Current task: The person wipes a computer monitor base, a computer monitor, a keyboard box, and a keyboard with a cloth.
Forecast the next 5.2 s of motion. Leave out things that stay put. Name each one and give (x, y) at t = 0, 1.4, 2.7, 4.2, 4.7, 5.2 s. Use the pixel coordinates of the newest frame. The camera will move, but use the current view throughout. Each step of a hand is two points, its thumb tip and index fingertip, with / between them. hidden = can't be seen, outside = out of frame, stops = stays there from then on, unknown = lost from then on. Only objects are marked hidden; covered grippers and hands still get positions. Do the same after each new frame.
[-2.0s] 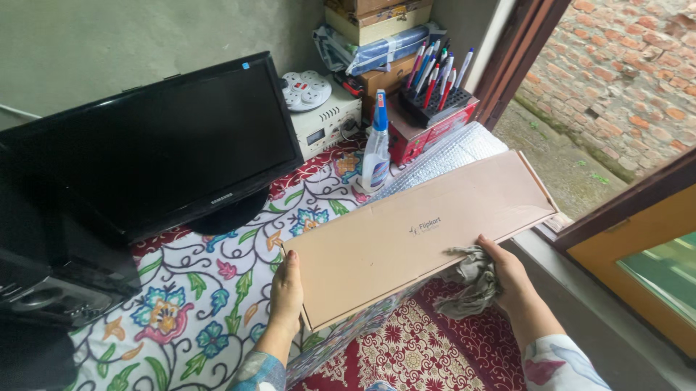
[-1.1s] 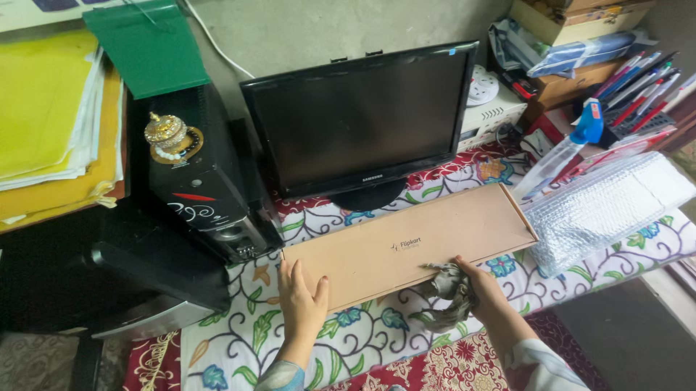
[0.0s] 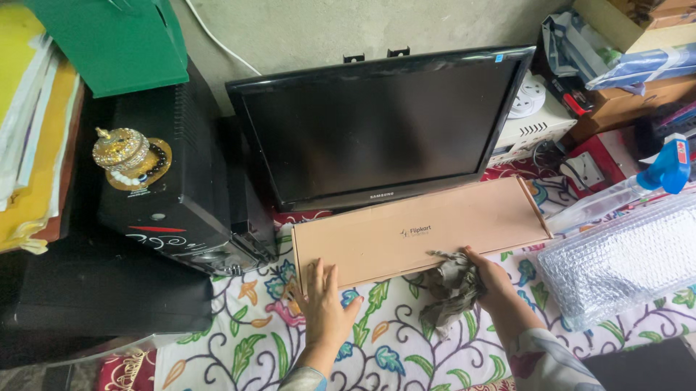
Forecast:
brown cardboard keyboard box: (419, 234) (407, 244) (436, 258) stops
grey cleaning cloth: (450, 289) (447, 300) (585, 341) (592, 335) (653, 316) (670, 295)
black computer keyboard: (622, 258) (622, 258) (622, 258) (491, 287) (511, 299) (487, 294)
bubble wrap sleeve: (622, 258) (622, 258) (622, 258) (494, 288) (515, 300) (489, 294)
left hand: (359, 299)/(333, 265) (345, 298)/(327, 270) (525, 310)/(509, 296) (388, 282)/(381, 289) (503, 320)/(495, 271) (520, 307)/(505, 268)
right hand: (470, 249)/(460, 252) (455, 262)/(448, 266) (627, 321)/(611, 316) (616, 308)/(602, 307) (679, 283)/(682, 284) (604, 286)/(591, 275)

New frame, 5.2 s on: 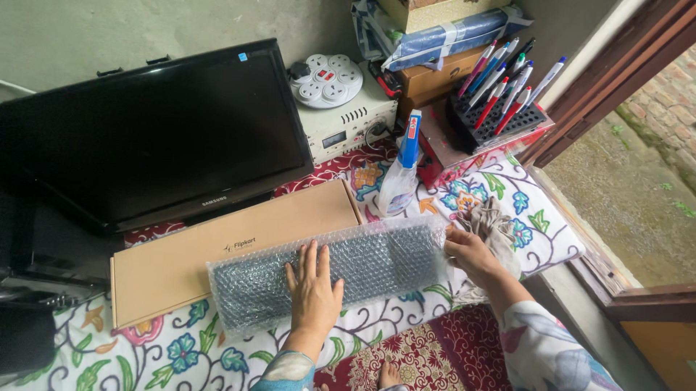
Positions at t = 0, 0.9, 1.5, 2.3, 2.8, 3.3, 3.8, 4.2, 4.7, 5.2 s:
black computer keyboard: (329, 274) (286, 303) (292, 301) (316, 291) (326, 291) (320, 287) (328, 291) (359, 272) (345, 287) (402, 277)
bubble wrap sleeve: (332, 274) (288, 303) (290, 303) (294, 301) (320, 292) (314, 290) (320, 294) (304, 292) (270, 314) (270, 316)
left hand: (342, 282)/(323, 247) (359, 337)/(358, 257) (302, 346)/(307, 266) (270, 355)/(271, 276) (225, 322)/(187, 312) (194, 325)/(200, 320) (239, 354)/(240, 332) (187, 351)/(198, 330) (280, 356)/(252, 288) (274, 360)/(243, 291)
right hand: (444, 243)/(437, 234) (380, 261)/(370, 259) (387, 260)/(378, 258) (407, 243)/(400, 244) (425, 234)/(423, 232) (421, 235)/(420, 233) (419, 240)/(420, 237) (436, 230)/(437, 229) (426, 237)/(427, 235) (477, 234)/(483, 230)

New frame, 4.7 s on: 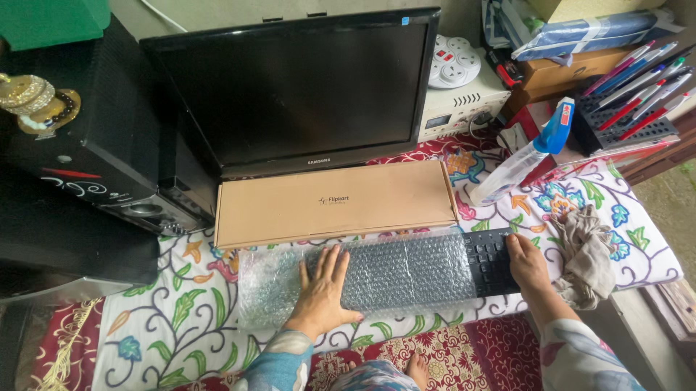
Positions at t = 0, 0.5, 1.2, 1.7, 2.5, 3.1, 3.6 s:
black computer keyboard: (411, 272) (469, 274) (478, 268) (529, 263) (596, 264) (532, 260) (417, 279)
bubble wrap sleeve: (359, 278) (354, 281) (356, 284) (362, 285) (375, 289) (357, 294) (288, 305)
left hand: (362, 318)/(344, 250) (354, 321)/(332, 252) (417, 328)/(402, 257) (426, 324)/(396, 256) (462, 326)/(443, 257) (454, 320)/(446, 271) (380, 323)/(380, 286)
right hand: (514, 237)/(511, 236) (569, 244)/(572, 243) (510, 304)/(473, 242) (563, 301)/(526, 237) (629, 307)/(597, 237) (569, 305)/(536, 230) (451, 316)/(412, 254)

